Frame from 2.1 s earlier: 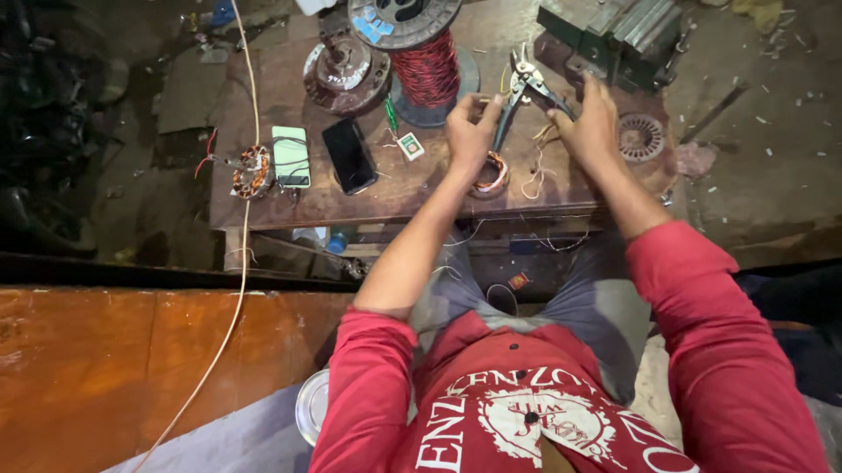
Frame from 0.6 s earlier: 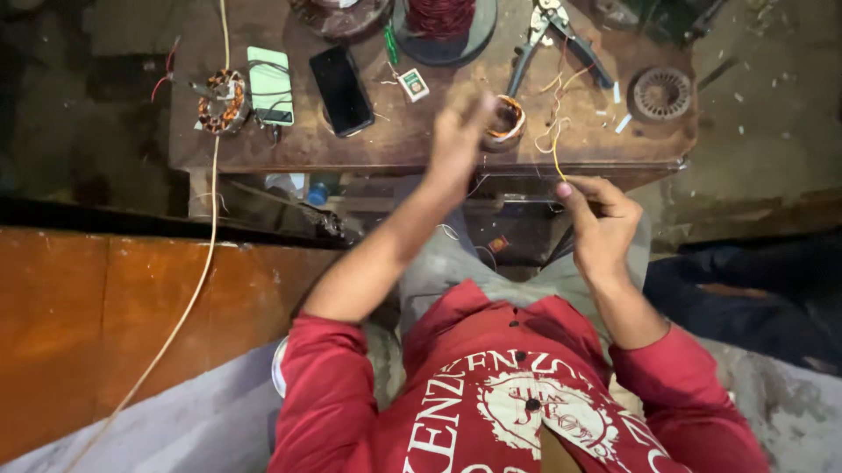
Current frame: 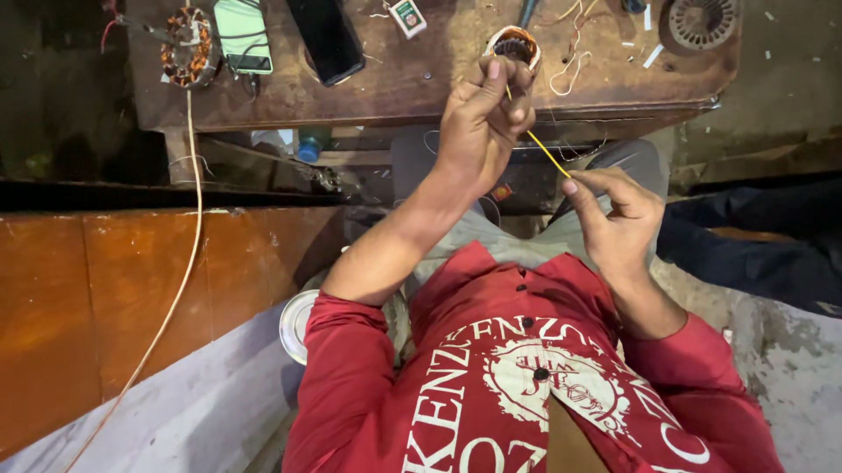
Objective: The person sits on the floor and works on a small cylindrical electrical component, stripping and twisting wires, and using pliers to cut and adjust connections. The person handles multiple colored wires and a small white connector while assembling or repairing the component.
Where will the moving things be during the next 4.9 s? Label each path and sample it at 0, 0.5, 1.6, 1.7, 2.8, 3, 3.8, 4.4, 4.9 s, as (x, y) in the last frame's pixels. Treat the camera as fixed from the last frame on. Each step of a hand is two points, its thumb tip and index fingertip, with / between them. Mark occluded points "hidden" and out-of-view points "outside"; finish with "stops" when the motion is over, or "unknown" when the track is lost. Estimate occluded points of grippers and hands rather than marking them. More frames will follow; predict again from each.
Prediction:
yellow wire: (543, 150) (465, 201) (551, 160) (554, 161) (549, 158) (548, 161) (550, 155) (546, 161) (460, 163)
left hand: (489, 64)/(504, 75) (472, 128)/(479, 125) (549, 162)/(551, 150) (549, 163)/(552, 150) (535, 167)/(552, 149) (537, 165)/(554, 148) (534, 164)/(553, 145) (532, 165)/(549, 146) (548, 169)/(558, 153)
right hand: (571, 183)/(576, 176) (598, 187)/(598, 185) (554, 169)/(585, 144) (556, 168)/(574, 149) (557, 161)/(567, 156) (551, 170)/(552, 169) (557, 160)/(560, 157) (554, 165)/(559, 165) (561, 177)/(563, 174)

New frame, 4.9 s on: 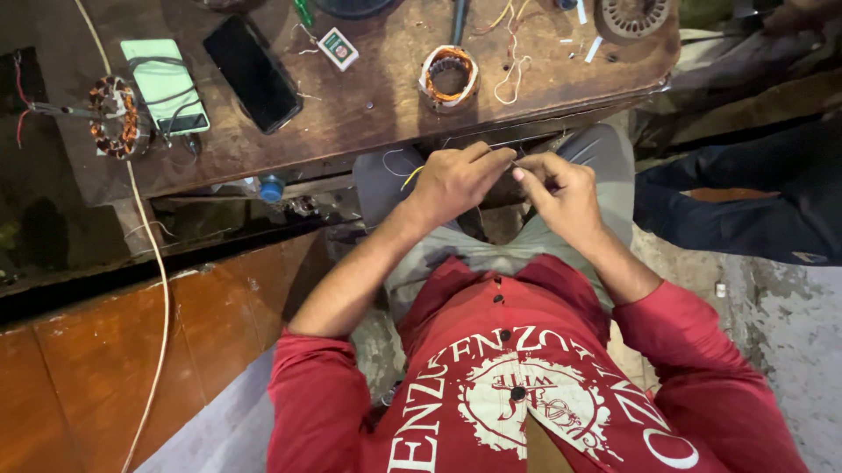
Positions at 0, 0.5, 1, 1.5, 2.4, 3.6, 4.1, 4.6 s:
yellow wire: (416, 173) (417, 154) (497, 159) (494, 160) (422, 166) (483, 147) stops
red wire: hidden hidden hidden hidden hidden (521, 18) outside (520, 42)
white string piece: (512, 80) (512, 80) (512, 80) (512, 80) (512, 80) (512, 80) (532, 60) (537, 48)
left hand: (503, 169)/(509, 152) (508, 164)/(514, 148) (493, 170)/(493, 156) (483, 167)/(492, 158) (365, 179)/(367, 168) (545, 258)/(548, 216) (502, 237)/(500, 218) outside
right hand: (520, 174)/(522, 169) (521, 162)/(524, 157) (512, 162)/(519, 127) (507, 156)/(500, 167) (486, 161)/(482, 161) (524, 51)/(541, 43) outside (553, 58)/(553, 52)

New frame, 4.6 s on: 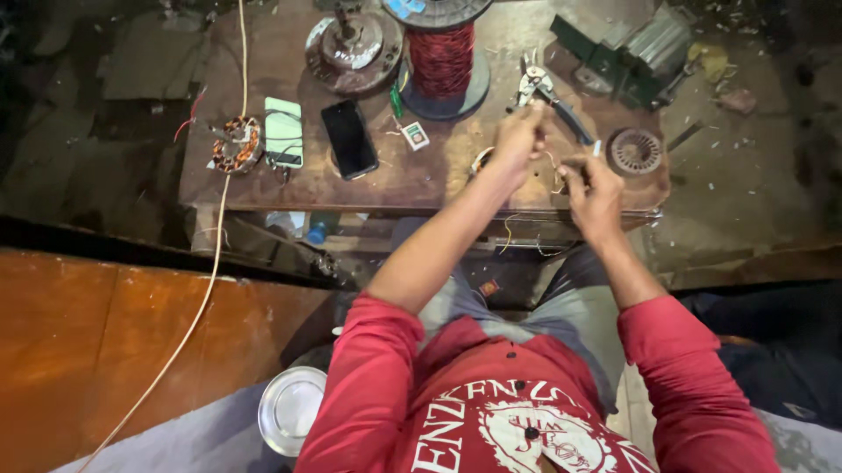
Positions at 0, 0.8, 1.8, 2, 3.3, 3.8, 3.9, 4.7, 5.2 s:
red wire: (547, 152) (513, 169) (511, 254) (497, 268) (504, 224) (506, 240) (501, 246) (491, 242) (484, 242)
left hand: (541, 100)/(553, 110) (486, 103)/(498, 116) (496, 180)/(515, 187) (488, 195)/(507, 198) (497, 227)/(496, 220) (504, 237)/(504, 227) (495, 245)/(495, 236) (487, 264)/(487, 254) (462, 260)/(457, 243)
right hand: (572, 166)/(572, 162) (542, 206)/(544, 204) (526, 291)/(519, 279) (514, 300)/(503, 291) (507, 236)/(527, 205) (504, 251)/(525, 213) (509, 247)/(525, 213) (497, 235)/(494, 231) (510, 235)/(505, 228)

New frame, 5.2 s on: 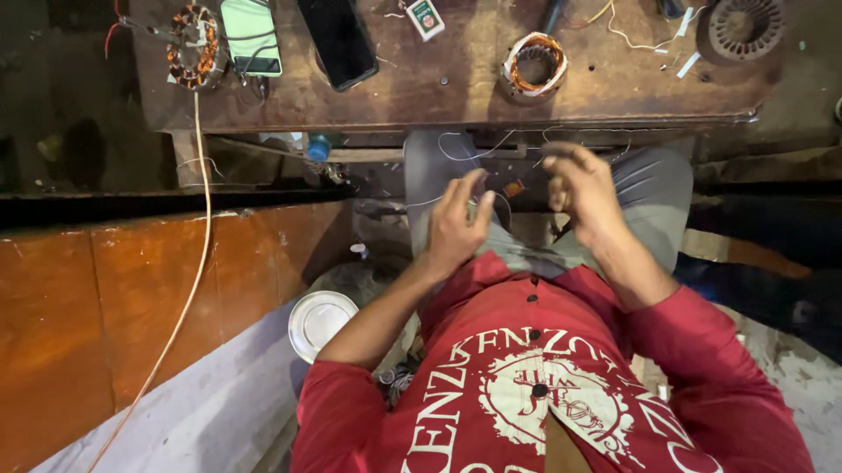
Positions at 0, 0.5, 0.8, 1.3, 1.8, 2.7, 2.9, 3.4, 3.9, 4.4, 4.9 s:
red wire: (513, 171) (482, 158) (526, 148) (534, 134) (535, 135) (540, 155) stops
left hand: (486, 194)/(481, 174) (416, 204)/(417, 198) (506, 149)/(509, 148) (529, 122)/(532, 125) (529, 125)/(532, 126) (530, 159)/(536, 149) (531, 161)/(536, 147) (526, 157)/(533, 147) (523, 161)/(534, 146) stops

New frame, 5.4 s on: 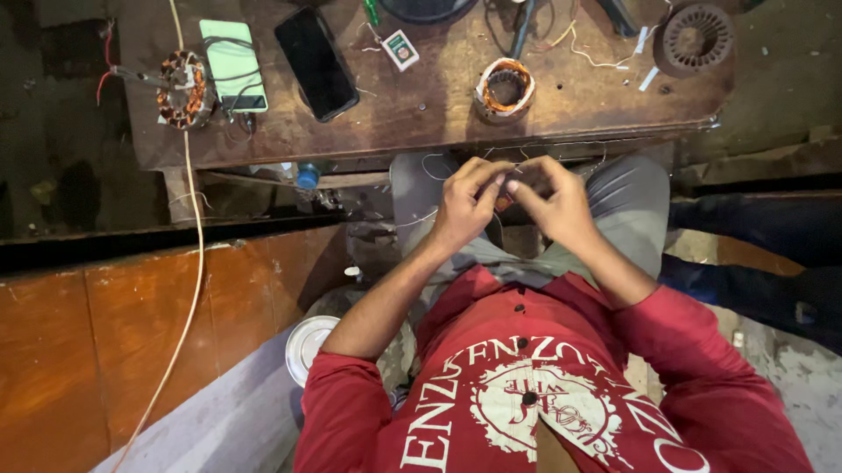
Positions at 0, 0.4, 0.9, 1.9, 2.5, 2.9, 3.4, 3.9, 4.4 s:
red wire: (510, 172) (512, 171) (512, 169) (461, 174) hidden hidden hidden hidden hidden
red wire: (550, 42) (550, 42) (550, 42) outside (531, 100) (407, 91) (425, 121) (485, 131) (525, 153)
left hand: (497, 179)/(508, 162) (498, 179)/(508, 166) (498, 178)/(509, 167) (528, 196)/(532, 183) (525, 41)/(545, 45) (377, 25)/(409, 22) (393, 47)/(425, 43) (438, 69)/(472, 62) (522, 153)/(542, 150)
right hand: (518, 172)/(519, 168) (520, 179)/(526, 167) (522, 181)/(528, 170) outside (529, 120)/(527, 107) (591, 68)/(592, 47) (490, 155)/(481, 145) (521, 152)/(505, 153) (574, 146)/(575, 115)

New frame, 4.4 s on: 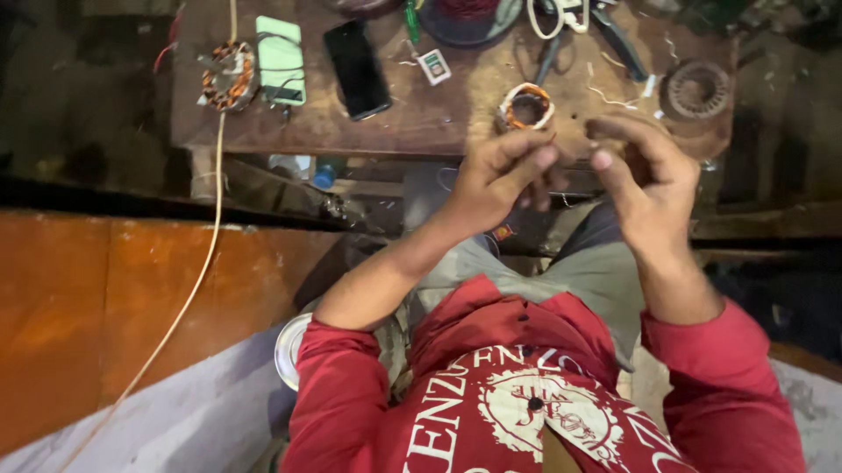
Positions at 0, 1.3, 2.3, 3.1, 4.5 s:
red wire: (559, 147) (553, 182) (463, 201) (491, 165) (480, 145)
left hand: (549, 156)/(566, 158) (516, 200)/(546, 176) (457, 193)/(464, 192) (506, 165)/(497, 142) (480, 146)/(483, 155)
right hand: (595, 154)/(598, 128) (592, 187)/(590, 163) (514, 151)/(526, 99) (551, 140)/(547, 93) (548, 161)/(567, 142)

